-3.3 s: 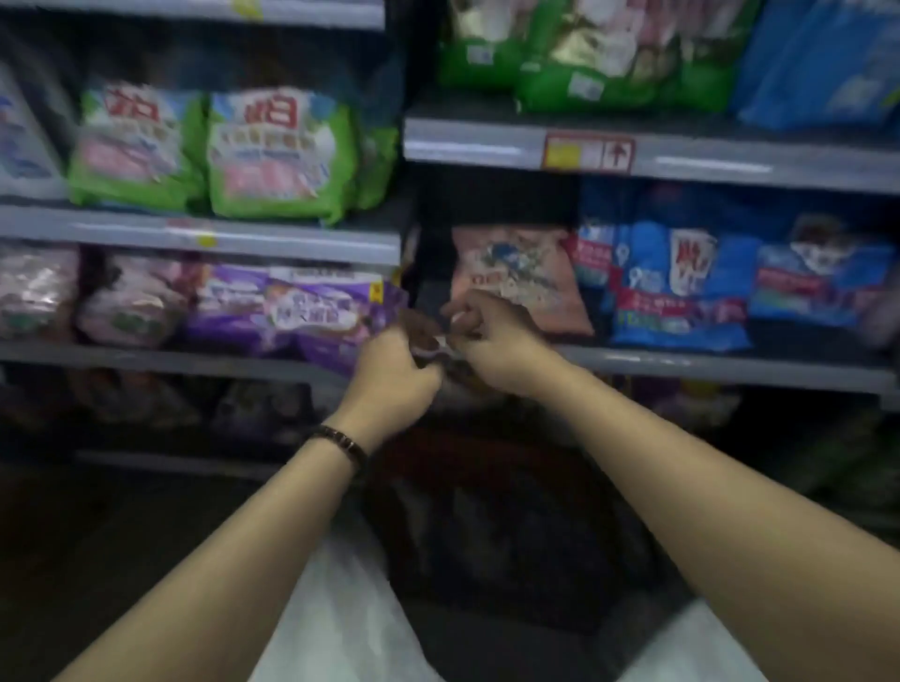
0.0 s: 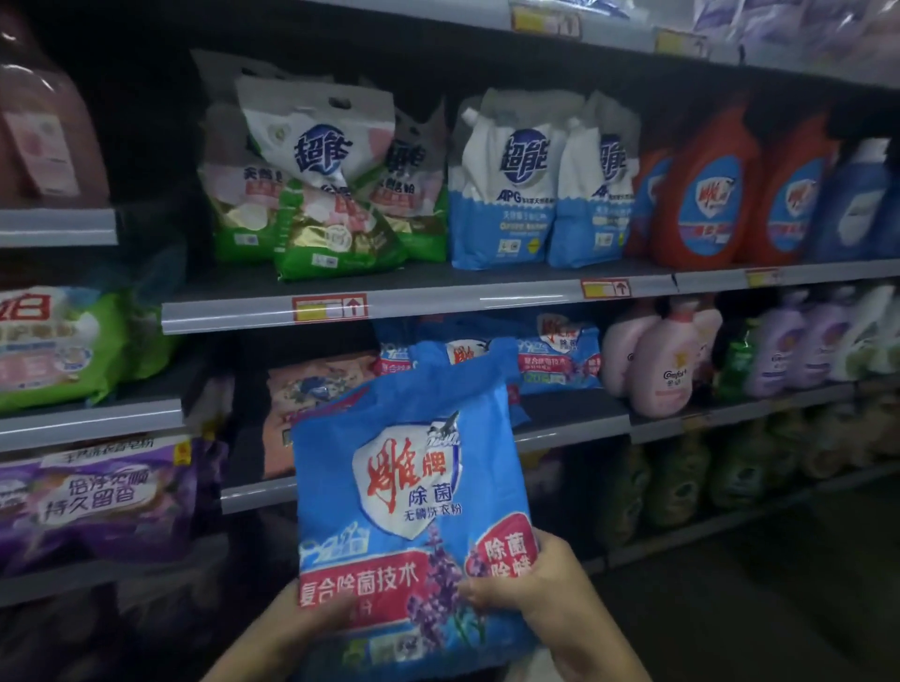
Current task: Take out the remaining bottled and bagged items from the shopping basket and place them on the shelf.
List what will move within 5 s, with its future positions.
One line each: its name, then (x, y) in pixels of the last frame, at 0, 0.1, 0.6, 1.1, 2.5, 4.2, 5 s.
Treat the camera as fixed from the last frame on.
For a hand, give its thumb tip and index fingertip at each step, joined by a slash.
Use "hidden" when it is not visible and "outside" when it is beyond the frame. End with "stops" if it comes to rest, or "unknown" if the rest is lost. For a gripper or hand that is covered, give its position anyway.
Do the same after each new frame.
blue Diao detergent powder bag: (415, 520) (451, 502) (567, 401) (568, 347) (543, 377) stops
white and blue APG spout pouch: hidden hidden hidden hidden outside outside (303, 605)
left hand: (366, 593)/(375, 569) (408, 588)/(423, 553) (554, 435)/(544, 419) (570, 357)/(528, 346) (293, 655)/(300, 658) outside outside/(309, 644)
right hand: (456, 606)/(474, 562) (486, 567)/(508, 544) (605, 454)/(621, 457) (586, 377)/(592, 374) (396, 630)/(391, 639) outside (308, 557)/(318, 566)

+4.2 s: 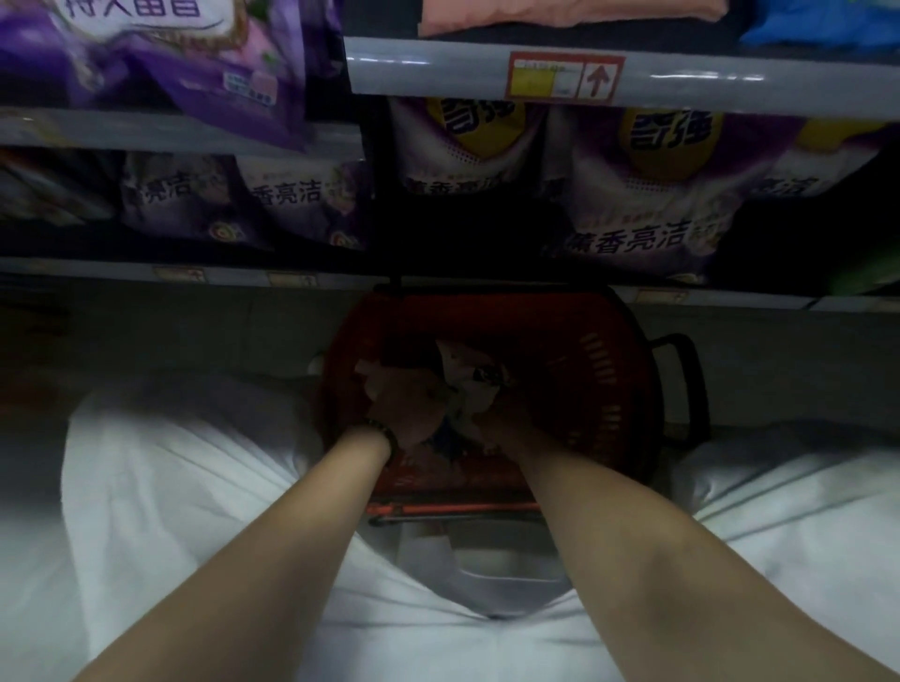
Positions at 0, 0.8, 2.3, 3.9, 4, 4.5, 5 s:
white and blue APG spout pouch: (467, 394) (555, 369) hidden hidden hidden hidden hidden
white and blue APG spout pouch: (422, 443) (422, 443) hidden (439, 445) (437, 442) (431, 433) (435, 415)
left hand: (439, 391)/(437, 388) (624, 477)/(507, 363) unknown
right hand: (479, 411)/(483, 410) (580, 271)/(594, 292) unknown

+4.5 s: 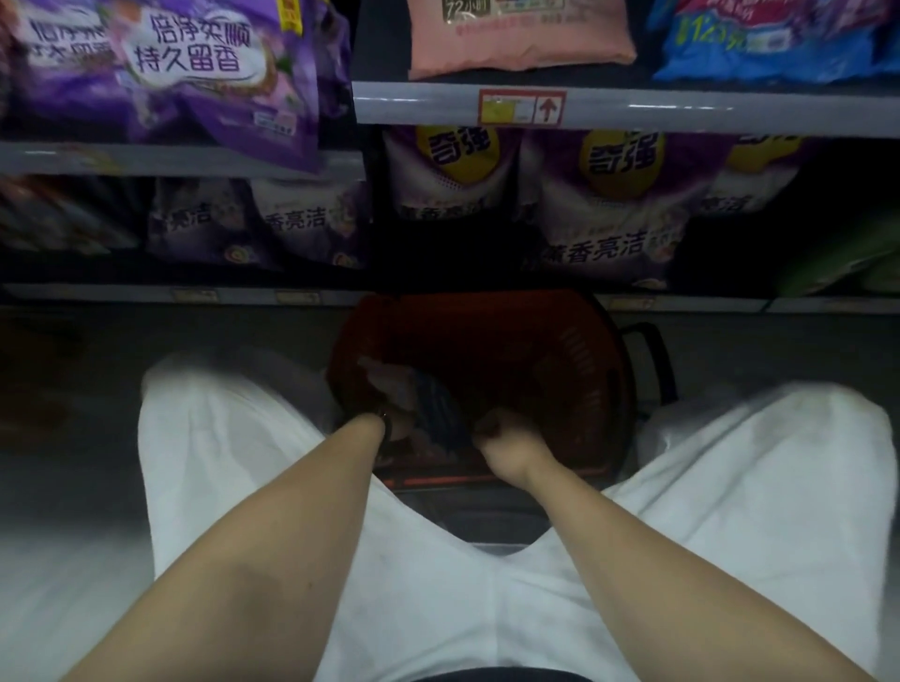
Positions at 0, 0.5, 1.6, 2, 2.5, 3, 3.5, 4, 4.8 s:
white and blue APG spout pouch: (426, 408) (427, 389) (748, 191) outside outside hidden hidden hidden outside
right hand: (475, 437)/(476, 436) (448, 434)/(470, 411) outside unknown

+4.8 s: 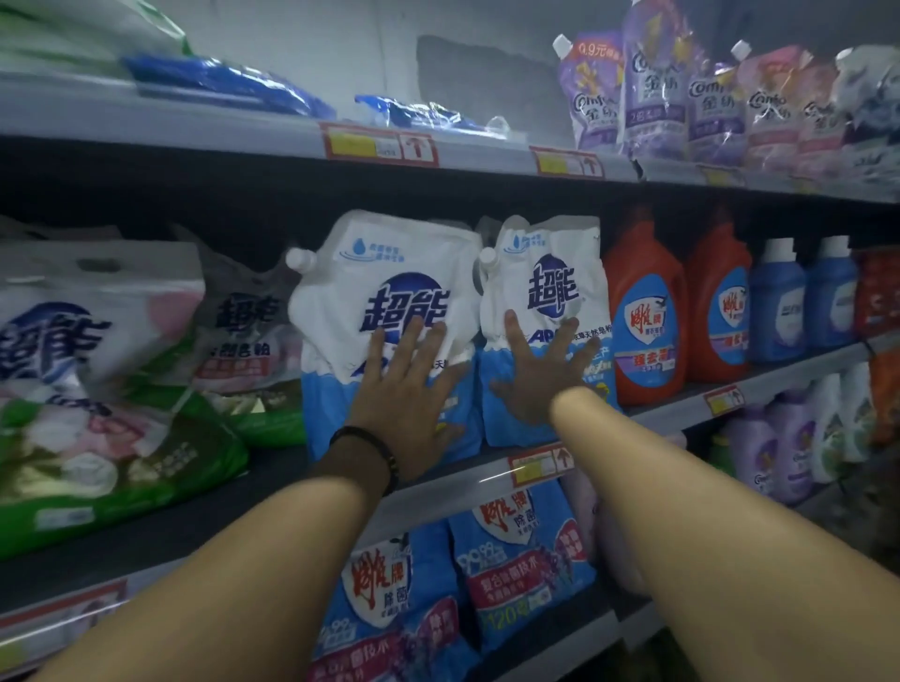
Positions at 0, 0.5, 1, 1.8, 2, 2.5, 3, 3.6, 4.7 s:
white and blue APG spout pouch: (394, 337) (382, 344) (374, 340) (338, 344) (338, 344) (338, 344) (338, 344) (338, 344) hidden
white and green Chaoneng soap powder bag: (98, 394) (98, 394) (98, 394) (125, 378) (115, 378) (9, 380) outside (16, 379) (6, 363)
left hand: (464, 423)/(463, 357) (383, 437)/(332, 383) (244, 453)/(222, 431) (39, 478)/(25, 444) (17, 491)/(9, 442) outside outside outside outside
right hand: (491, 376)/(515, 311) (396, 412)/(414, 345) (365, 420)/(383, 372) (84, 321)/(148, 336) (100, 318)/(115, 322) outside/(48, 324) outside/(18, 401) outside/(81, 421) outside

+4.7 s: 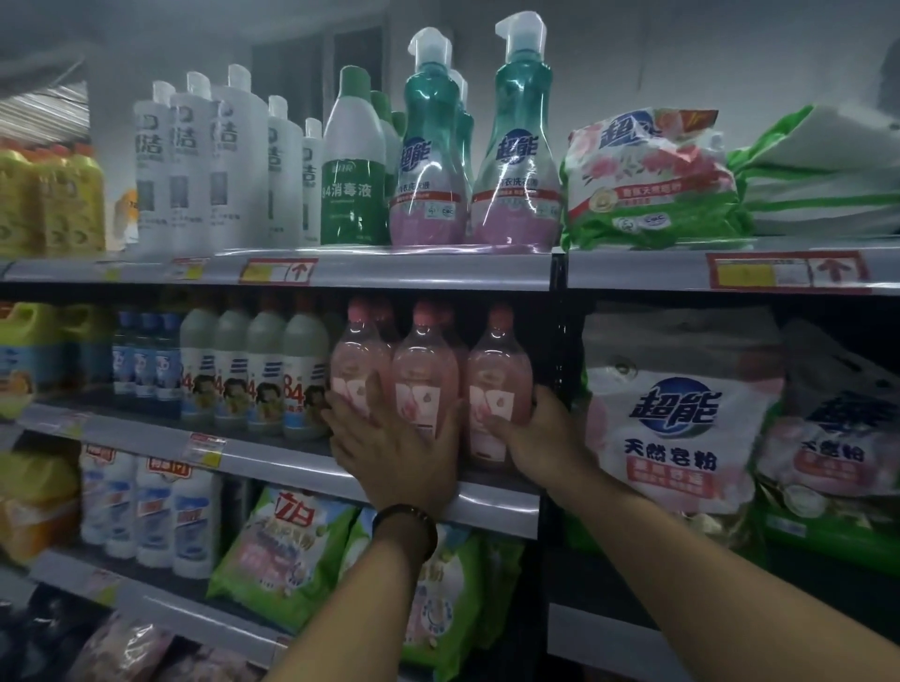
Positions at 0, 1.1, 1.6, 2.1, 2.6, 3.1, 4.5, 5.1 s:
green Liby soap powder bag: (443, 591) (443, 591) (443, 591) (411, 577) (421, 572) (429, 580) stops
left hand: (457, 403)/(372, 378) (443, 413)/(383, 375) (381, 647)/(356, 589) (416, 644)/(387, 566) (423, 636)/(394, 560) outside outside outside
right hand: (480, 411)/(507, 395) (487, 431)/(515, 401) outside/(464, 679) (433, 616)/(467, 607) (440, 615)/(474, 603) outside outside outside

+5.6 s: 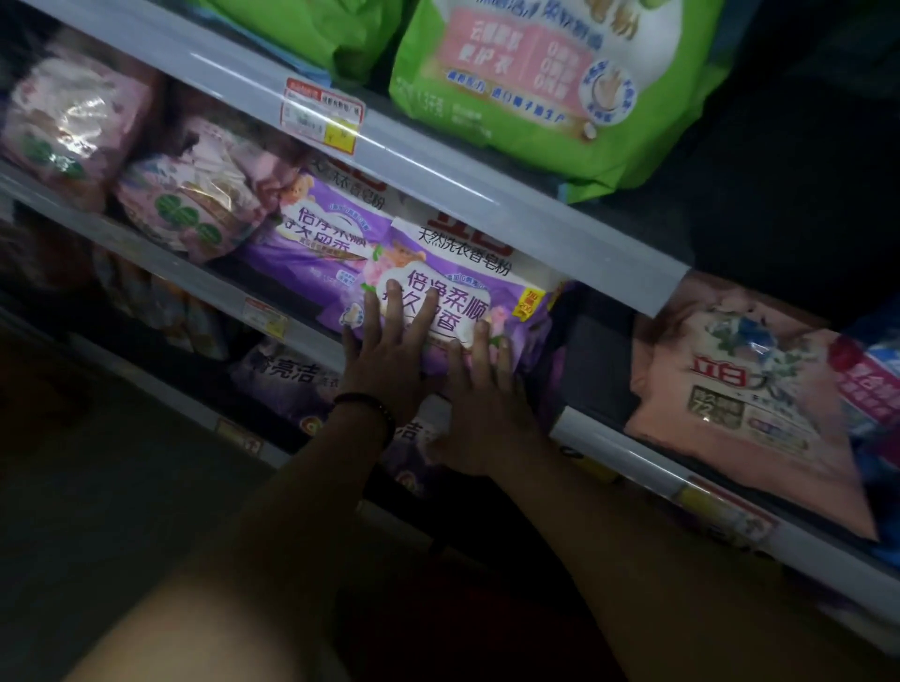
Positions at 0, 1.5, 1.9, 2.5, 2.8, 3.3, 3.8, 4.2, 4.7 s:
purple soap powder bag: (443, 295) (527, 333) (527, 333) (527, 333) (527, 333) (527, 333) hidden hidden hidden
pink detergent powder bag: (745, 401) (727, 389) (764, 314) (754, 302) (747, 299) (734, 299) stops
left hand: (453, 379)/(428, 290) (731, 394)/(725, 387) (746, 329)/(731, 285) (718, 419)/(716, 339) (714, 419)/(697, 349) outside outside outside outside
right hand: (423, 442)/(457, 340) (805, 403)/(785, 409) (857, 344)/(857, 352) (723, 420)/(771, 375) (756, 434)/(763, 388) outside outside outside outside

